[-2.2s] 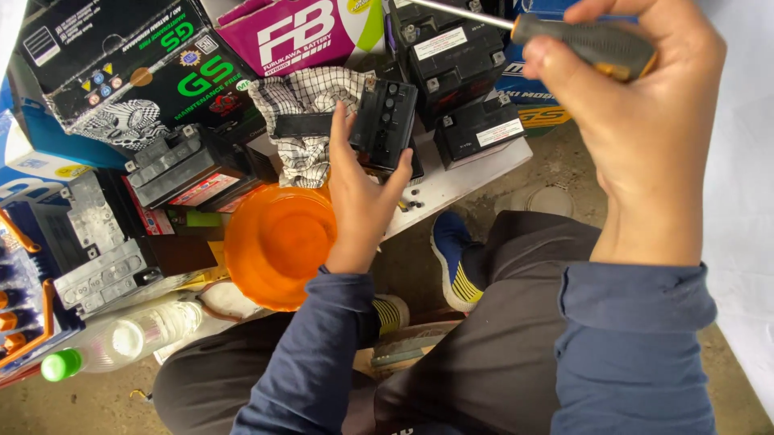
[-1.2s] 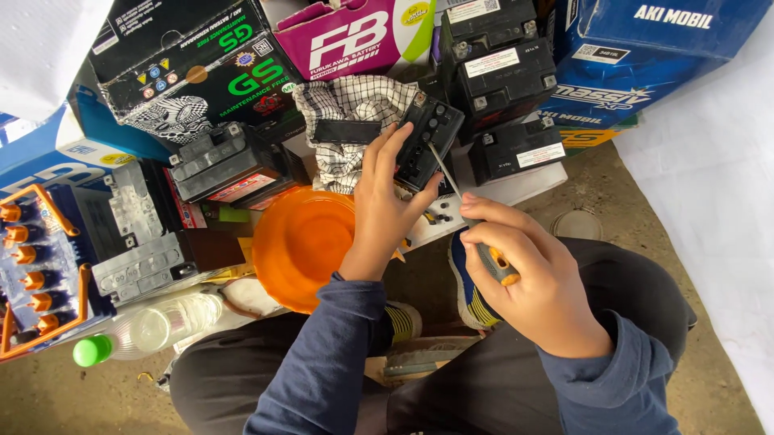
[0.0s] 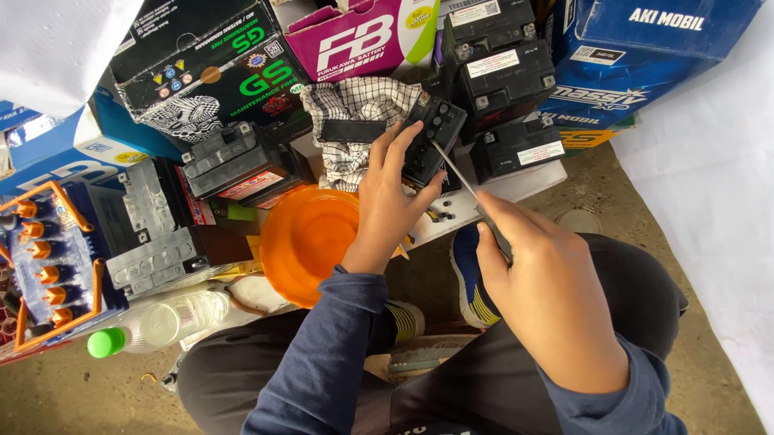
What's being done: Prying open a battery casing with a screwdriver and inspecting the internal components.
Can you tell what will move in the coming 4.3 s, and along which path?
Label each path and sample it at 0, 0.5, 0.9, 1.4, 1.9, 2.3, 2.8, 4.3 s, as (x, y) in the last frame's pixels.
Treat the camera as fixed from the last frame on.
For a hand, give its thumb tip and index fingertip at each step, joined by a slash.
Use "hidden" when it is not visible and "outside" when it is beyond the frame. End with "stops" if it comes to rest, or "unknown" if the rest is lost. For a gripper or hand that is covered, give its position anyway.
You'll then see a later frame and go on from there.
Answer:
screwdriver with black and orange handle: (476, 203) (466, 209) (466, 210) (462, 211) (464, 211) (462, 209) (459, 212) (482, 208)
left hand: (439, 181)/(418, 126) (440, 181)/(420, 125) (440, 181)/(424, 126) (438, 179)/(428, 130) (438, 179)/(427, 129) (437, 179)/(426, 128) (436, 179)/(428, 127) (429, 146)/(439, 114)
right hand: (487, 234)/(483, 193) (471, 249)/(472, 210) (473, 250)/(472, 210) (465, 248)/(469, 212) (472, 253)/(472, 214) (467, 248)/(468, 205) (462, 254)/(468, 219) (489, 236)/(484, 205)

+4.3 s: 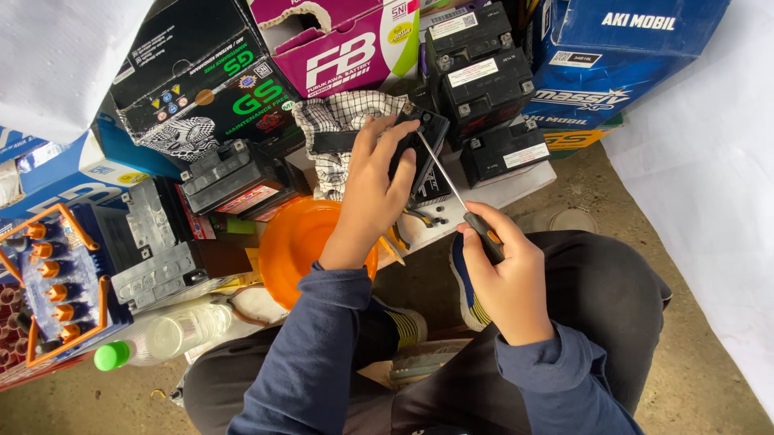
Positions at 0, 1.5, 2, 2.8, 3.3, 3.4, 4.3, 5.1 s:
screwdriver with black and orange handle: (463, 208) (511, 207) (508, 206) (508, 206) (509, 206) (508, 206) (512, 201) (506, 202)
left hand: (410, 152)/(418, 122) (448, 227)/(452, 209) (445, 224)/(450, 210) (441, 221)/(446, 205) (440, 223)/(444, 204) (440, 223)/(445, 205) (445, 220)/(448, 204) (426, 181)/(390, 117)
right hand: (471, 234)/(465, 205) (525, 237)/(516, 207) (521, 236)/(512, 206) (522, 237)/(513, 207) (522, 237)/(513, 207) (521, 237)/(513, 207) (524, 234)/(523, 197) (512, 223)/(511, 197)

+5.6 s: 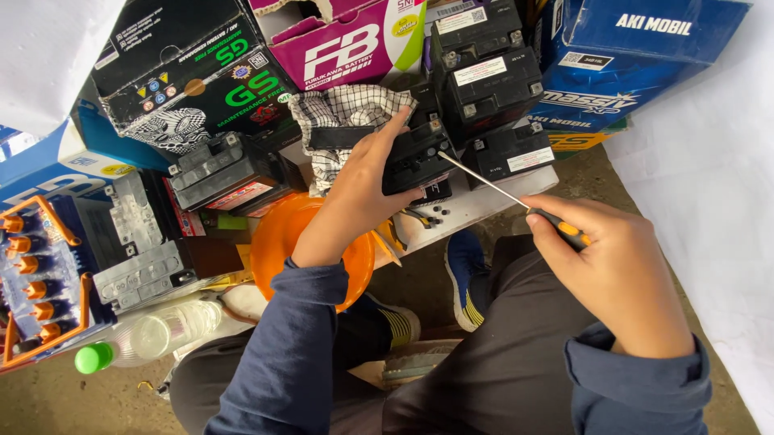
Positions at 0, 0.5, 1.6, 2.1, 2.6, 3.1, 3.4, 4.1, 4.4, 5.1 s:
screwdriver with black and orange handle: (526, 207) (524, 185) (528, 196) (526, 200) (511, 206) (523, 208) (548, 186) (540, 188) stops
left hand: (415, 199)/(407, 109) (409, 199)/(416, 127) (408, 200)/(419, 133) (408, 197)/(419, 137) (412, 196)/(425, 152) (408, 177)/(423, 127) (413, 159)/(443, 141) (426, 158)/(431, 151) (446, 183)/(448, 168) (454, 226)/(458, 215)
right hand: (537, 227)/(531, 199) (546, 206)/(530, 181) (545, 217)/(532, 193) (541, 221)/(528, 198) (526, 225)/(512, 204) (539, 227)/(527, 205) (559, 209)/(555, 184) (548, 208)/(545, 184) stops

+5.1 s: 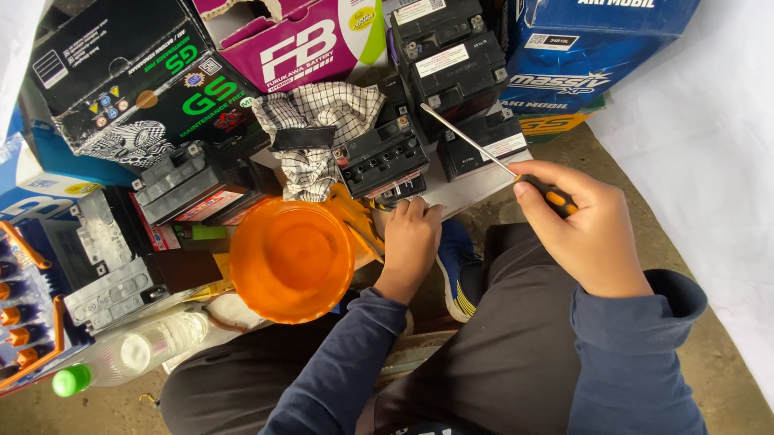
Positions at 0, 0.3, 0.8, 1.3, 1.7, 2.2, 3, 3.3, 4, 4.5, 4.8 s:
screwdriver with black and orange handle: (512, 173) (513, 174) (509, 178) (502, 189) (465, 224) (446, 215) (427, 202) (421, 210) (421, 214) (418, 215) (426, 220)
left hand: (436, 218)/(440, 207) (429, 220)/(430, 210) (431, 220)/(432, 199) (402, 207)/(354, 172) (399, 189)/(369, 123) (394, 185)/(390, 123) stops
right hand: (522, 193)/(515, 170) (524, 195)/(517, 169) (520, 199)/(513, 175) (512, 216)/(505, 183) (477, 255)/(468, 223) (455, 235)/(449, 206) (435, 223)/(435, 195) (427, 235)/(426, 206) (423, 239)/(426, 210) (420, 240)/(423, 211) (431, 246)/(433, 217)

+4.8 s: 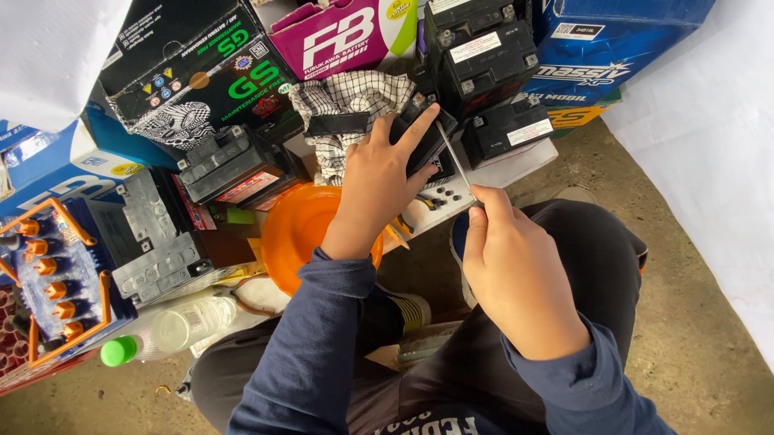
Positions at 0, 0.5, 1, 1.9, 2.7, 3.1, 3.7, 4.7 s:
screwdriver with black and orange handle: (470, 193) (467, 195) (469, 197) (466, 194) (473, 198) (479, 195) (485, 186) (491, 189)
left hand: (429, 167)/(431, 106) (429, 168)/(431, 107) (433, 169)/(432, 104) (433, 169)/(430, 103) (436, 162)/(431, 104) (430, 162)/(428, 104) (432, 160)/(430, 103) (427, 133)/(426, 108)
right hand: (475, 217)/(477, 191) (467, 219)/(472, 191) (472, 220)/(470, 193) (467, 218)/(466, 189) (476, 219)/(473, 191) (479, 211)/(475, 186) (491, 200)/(479, 175) (497, 205)/(482, 183)

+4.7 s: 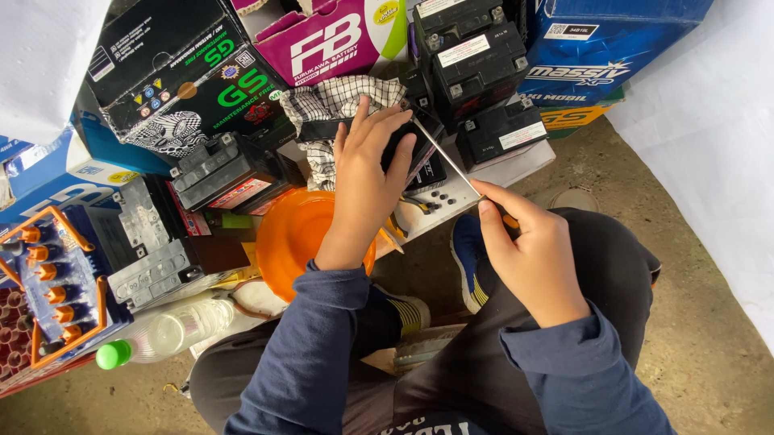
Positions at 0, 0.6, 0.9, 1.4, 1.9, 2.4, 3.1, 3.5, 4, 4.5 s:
small black motorcycle battery: (404, 143) (401, 146) (401, 146) (401, 146) (401, 146) (401, 146) (396, 148) (389, 151) (322, 217) (286, 283)
screwdriver with black and orange handle: (478, 195) (509, 201) (522, 189) (523, 190) (514, 195) (490, 201) (462, 184) (461, 184) (454, 187) (454, 187)
small black rubber cell cap: hidden (405, 148) (441, 218) (437, 218) (434, 217) stops
left hand: (415, 138)/(413, 113) (401, 159)/(401, 144) (438, 222)/(436, 210) (432, 224)/(442, 216) (434, 221)/(436, 220) (425, 219)/(412, 215) (419, 175)/(338, 138) (412, 176)/(354, 150) (356, 243)/(289, 219) (304, 309)/(240, 265)
right hand: (484, 210)/(469, 189) (528, 216)/(510, 196) (532, 208)/(522, 184) (529, 213)/(527, 187) (521, 216)/(519, 194) (492, 220)/(489, 192) (459, 199)/(467, 178) (455, 191)/(468, 177) (377, 229)/(390, 170) (317, 303)/(316, 254)

